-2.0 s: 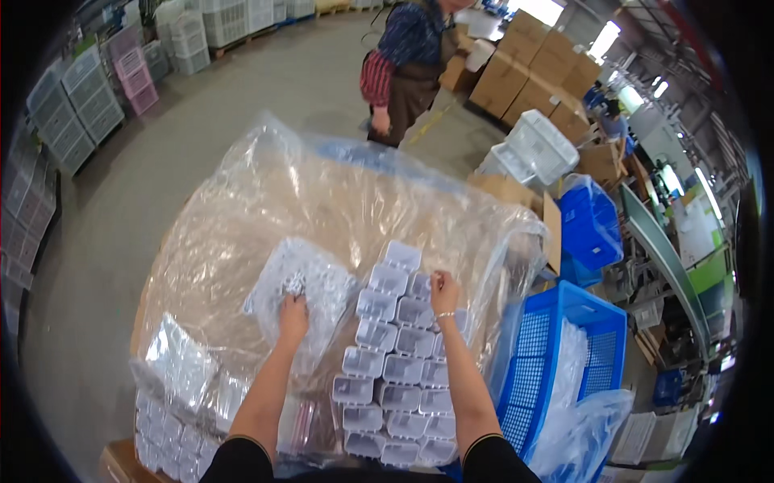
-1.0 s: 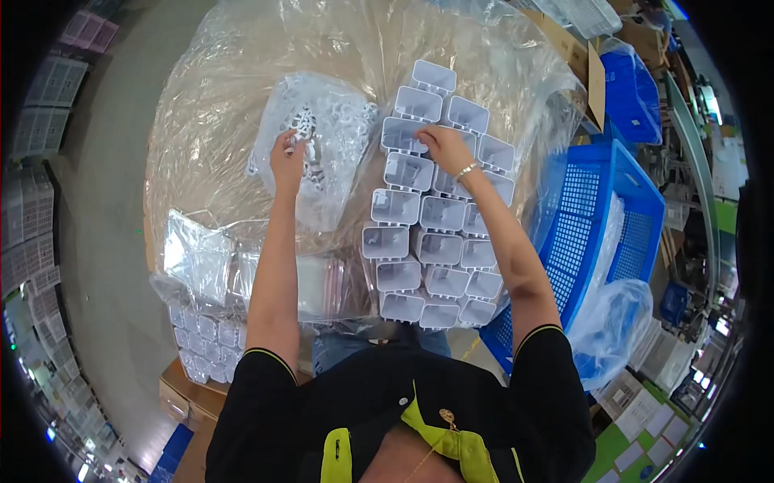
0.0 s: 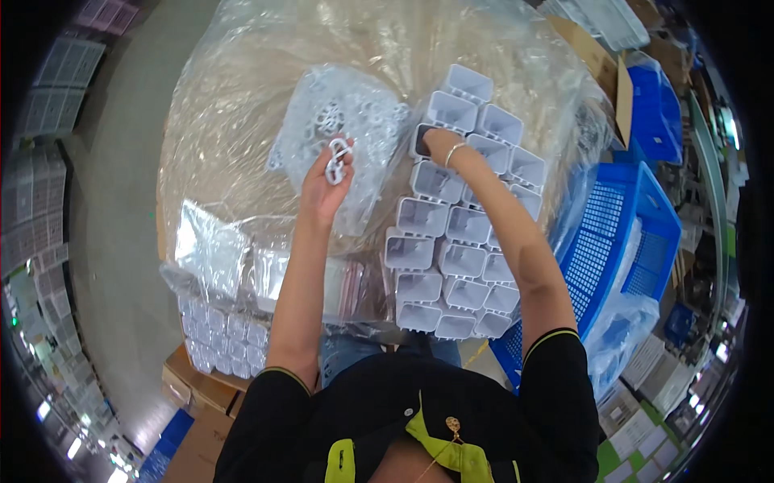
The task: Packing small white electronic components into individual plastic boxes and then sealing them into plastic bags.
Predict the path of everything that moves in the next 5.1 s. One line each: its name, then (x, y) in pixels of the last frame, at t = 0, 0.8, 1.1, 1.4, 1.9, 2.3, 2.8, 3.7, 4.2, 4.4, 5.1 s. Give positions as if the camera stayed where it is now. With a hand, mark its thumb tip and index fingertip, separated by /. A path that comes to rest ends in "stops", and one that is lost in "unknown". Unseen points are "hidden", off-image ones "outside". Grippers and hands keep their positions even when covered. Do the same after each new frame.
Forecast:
bunch of small white plastic hooks: (336, 162) (360, 177) (391, 174) (396, 175) (332, 164) hidden hidden hidden hidden hidden hidden
small white plastic hook: hidden hidden (409, 146) (426, 150) hidden hidden hidden hidden hidden hidden hidden
left hand: (327, 150)/(339, 137) (354, 157)/(362, 156) (396, 151)/(397, 147) (405, 155)/(406, 149) (324, 147)/(330, 144) (317, 187)/(326, 183) (343, 300)/(341, 297) (351, 294)/(342, 279) (340, 288)/(340, 277) (361, 293)/(355, 284) (355, 277)/(345, 275)
right hand: (433, 151)/(430, 149) (466, 122)/(460, 117) (417, 154)/(409, 143) (432, 150)/(428, 142) (495, 82)/(501, 75) (476, 285)/(468, 280) (384, 356)/(384, 354) (365, 341)/(366, 336) (367, 317)/(366, 304) (360, 311)/(358, 296) (364, 315)/(360, 302)

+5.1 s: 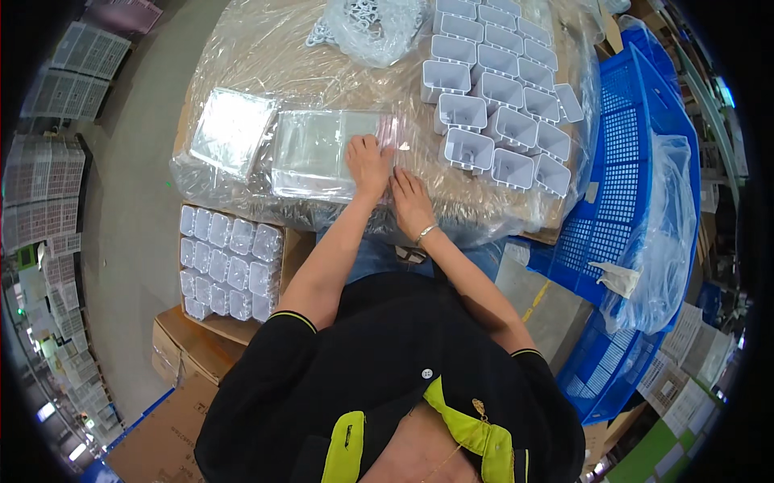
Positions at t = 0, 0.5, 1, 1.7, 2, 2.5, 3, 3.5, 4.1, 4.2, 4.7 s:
white plastic box: (468, 150) (468, 150) (468, 150) (398, 140) (386, 143) (363, 154) (360, 153) (363, 151) (377, 130) (378, 109) (377, 119)
clear plastic bag: (339, 151) (338, 154) (340, 155) (338, 151) (337, 151) (343, 153) (347, 151) (350, 149) (372, 128) (373, 109) (372, 117)
left hand: (388, 149)/(377, 145) (369, 143)/(364, 145) (363, 150)/(362, 144) (371, 158)/(369, 128) (377, 158)/(358, 128) (349, 150)/(341, 137) (344, 146)/(334, 127) (349, 144)/(336, 128) (332, 113)/(332, 99) (328, 110)/(328, 96) (350, 121)/(348, 109)
right hand: (399, 200)/(394, 178) (390, 173)/(386, 155) (428, 182)/(431, 165) (413, 142)/(419, 144) (392, 149)/(398, 149) (390, 153)/(391, 140) (394, 137)/(400, 134) (391, 147)/(391, 149) (409, 101)/(415, 106) (411, 89)/(418, 94) (394, 127)/(407, 103)

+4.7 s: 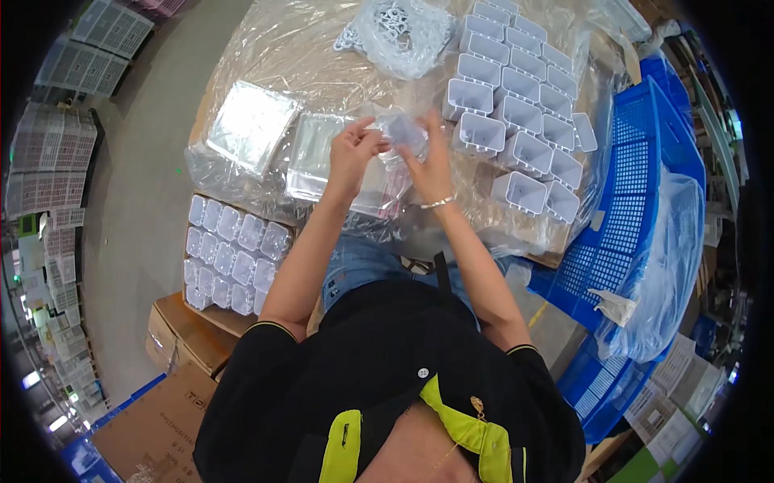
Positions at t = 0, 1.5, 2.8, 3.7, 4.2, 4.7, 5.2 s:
white plastic box: (403, 134) (384, 108) (298, 73) stops
white plastic box: (481, 134) (481, 134) (481, 134) (481, 134) (481, 134) (428, 157) (391, 164)
clear plastic bag: (398, 132) (381, 111) (298, 73) stops
left hand: (375, 133)/(374, 120) (386, 143)/(381, 130) (395, 189)/(394, 168) (379, 171)/(380, 173) (388, 178)/(391, 167) (408, 185)/(406, 152) (380, 167)/(367, 153)
right hand: (417, 143)/(433, 122) (431, 146)/(437, 133) (430, 185)/(442, 181) (422, 189)/(428, 188) (464, 167)/(470, 157) (446, 167)/(447, 173) (392, 189)/(394, 187)

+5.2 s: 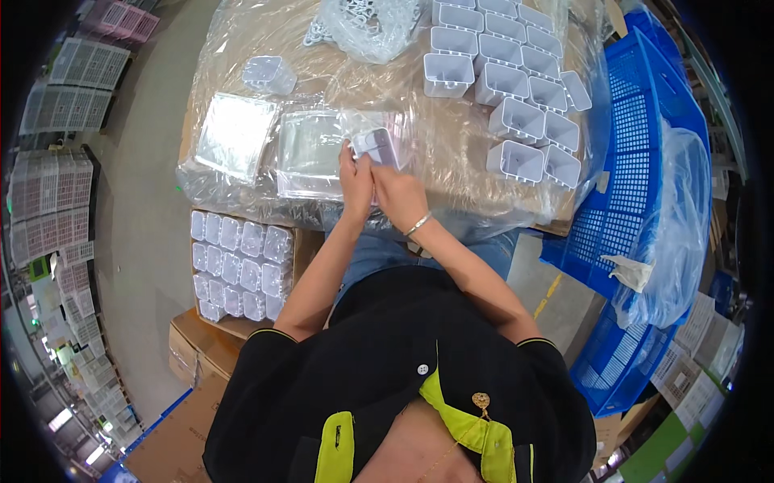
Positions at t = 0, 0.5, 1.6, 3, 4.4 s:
white plastic box: (376, 150) (364, 162) (374, 123) (358, 123) (250, 58)
clear plastic bag: (356, 149) (353, 154) (362, 122) (355, 124) (250, 58)
left hand: (366, 155)/(352, 142) (353, 166)/(350, 151) (324, 123)/(326, 125) (347, 136)/(348, 134) (316, 110)/(289, 103)
right hand: (380, 176)/(382, 173) (398, 141)/(403, 123) (391, 80)/(395, 74) (367, 153)/(361, 131) (297, 54)/(292, 29)

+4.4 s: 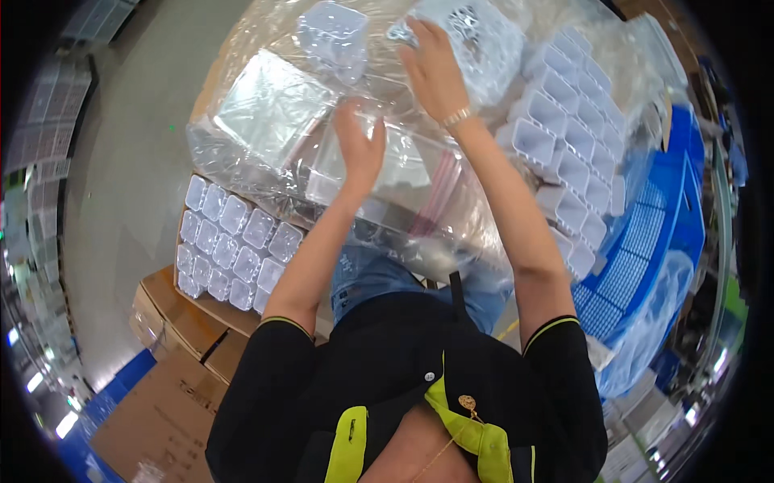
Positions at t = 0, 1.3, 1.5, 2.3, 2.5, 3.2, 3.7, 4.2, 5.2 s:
white plastic box: (528, 142) (528, 142) (528, 142) (477, 195) (467, 191) (430, 195) (458, 185) (454, 196) (442, 175)
clear plastic bag: hidden (401, 178) (396, 180) (404, 177) (420, 184) (417, 184) (448, 181) (450, 188) (442, 175)
left hand: (384, 123)/(355, 103) (424, 191)/(422, 191) (409, 191)/(411, 192) (448, 207)/(445, 165) (451, 199)/(433, 164) (412, 179)/(402, 159) (419, 179)/(411, 157) (422, 176)/(404, 143) (438, 183)/(440, 177)
right hand: (399, 60)/(407, 28) (447, 201)/(446, 205) (470, 200)/(475, 195) (485, 204)/(486, 206) (458, 215)/(462, 215) (464, 187)/(465, 184) (490, 172)/(491, 170) (497, 162)/(498, 158) (448, 195)/(452, 185)

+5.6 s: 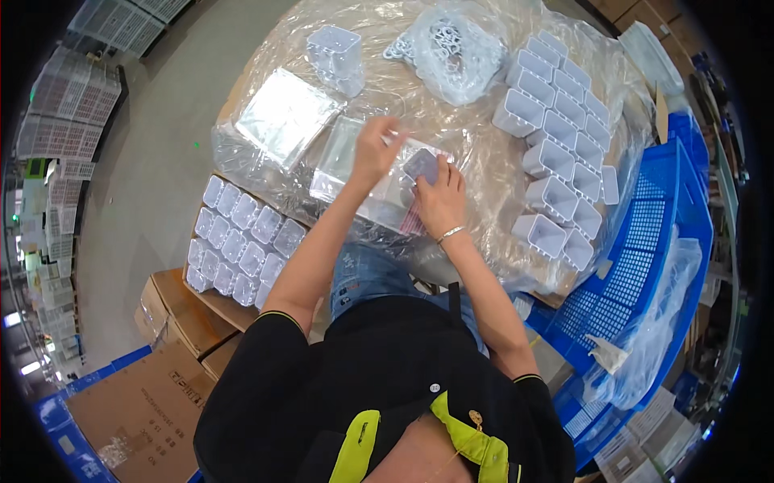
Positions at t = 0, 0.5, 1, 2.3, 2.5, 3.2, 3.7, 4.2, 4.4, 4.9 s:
white plastic box: (422, 167) (370, 23) (321, 26) stops
white plastic box: (541, 234) (541, 234) (541, 234) (541, 234) (541, 234) (517, 221) (477, 206) (471, 196) (445, 190) (442, 195)
clear plastic bag: (420, 165) (366, 25) (321, 26) stops
clear plastic bag: hidden hidden hidden (396, 180) (412, 193) (413, 186) (412, 184) (431, 190) stops
left hand: (405, 137)/(393, 122) (354, 67)/(326, 41) (357, 68)/(305, 50) (446, 203)/(434, 189) (418, 188)/(417, 187) (444, 206)/(451, 194) (433, 193)/(441, 172) (448, 194)/(444, 170) (439, 189)/(440, 178) (427, 185)/(420, 177)
right hand: (419, 190)/(424, 175) (381, 38)/(376, 1) (326, 31)/(303, 17) (451, 201)/(444, 201) (461, 208)/(456, 207) (525, 233)/(528, 232) (482, 209)/(487, 212) (460, 208)/(466, 206) (468, 211)/(477, 201) (468, 187)/(470, 187)

